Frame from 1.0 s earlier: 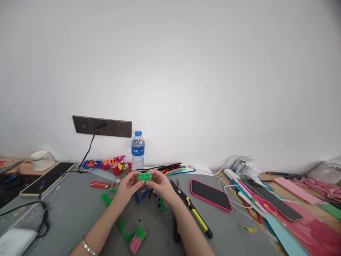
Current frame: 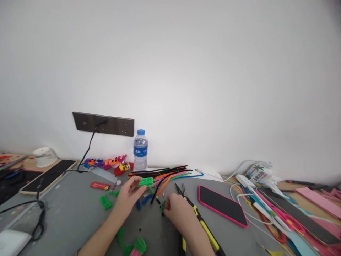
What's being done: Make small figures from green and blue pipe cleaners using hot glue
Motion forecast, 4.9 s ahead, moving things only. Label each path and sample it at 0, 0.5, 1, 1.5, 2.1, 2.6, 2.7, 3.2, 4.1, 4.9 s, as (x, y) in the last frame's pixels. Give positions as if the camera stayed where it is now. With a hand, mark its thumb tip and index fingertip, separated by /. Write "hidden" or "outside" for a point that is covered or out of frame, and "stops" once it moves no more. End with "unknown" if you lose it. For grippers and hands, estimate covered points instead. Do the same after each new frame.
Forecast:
folded green pipe cleaner bundle: (146, 182) (148, 185) (151, 187) (152, 188) (152, 188) stops
short green pipe cleaner piece: (165, 204) (173, 191) (167, 181) (166, 180) (167, 178) (167, 177) (168, 175) (158, 183) (155, 186) (155, 186)
left hand: (147, 185)/(143, 183) (148, 188)/(146, 184) (152, 190)/(148, 186) (152, 191)/(150, 187) (153, 191)/(151, 187) stops
right hand: (171, 212)/(166, 212) (174, 196)/(176, 195) (170, 179)/(169, 180) (169, 179)/(169, 179) (171, 178)/(170, 177) (171, 176)/(173, 179) (171, 176)/(173, 179) (162, 181)/(162, 187) (159, 185)/(162, 190) (159, 185)/(159, 185)

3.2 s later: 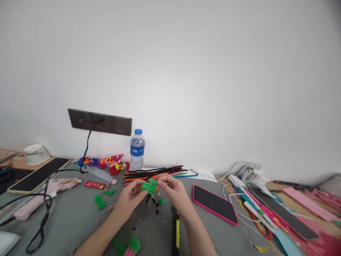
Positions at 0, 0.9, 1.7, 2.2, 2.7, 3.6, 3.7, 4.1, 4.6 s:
right hand: (158, 180)/(158, 186) (155, 184)/(158, 189) (155, 184)/(155, 184) (154, 185)/(154, 187) (155, 187)/(154, 190) stops

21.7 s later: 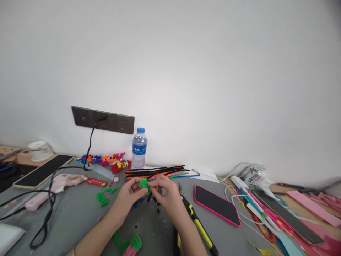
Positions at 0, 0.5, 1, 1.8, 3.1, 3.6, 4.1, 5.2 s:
left hand: (149, 187)/(145, 183) (147, 184)/(144, 179) (148, 188)/(146, 181) (146, 186)/(145, 180) (146, 188)/(142, 175) (146, 188)/(141, 176) (146, 188)/(141, 178) (148, 187)/(146, 182)
right hand: (151, 185)/(147, 188) (153, 185)/(148, 181) (150, 187)/(148, 179) (153, 185)/(150, 177) (152, 186)/(150, 182) (153, 185)/(150, 183) (153, 185)/(149, 183) (149, 182)/(146, 187)

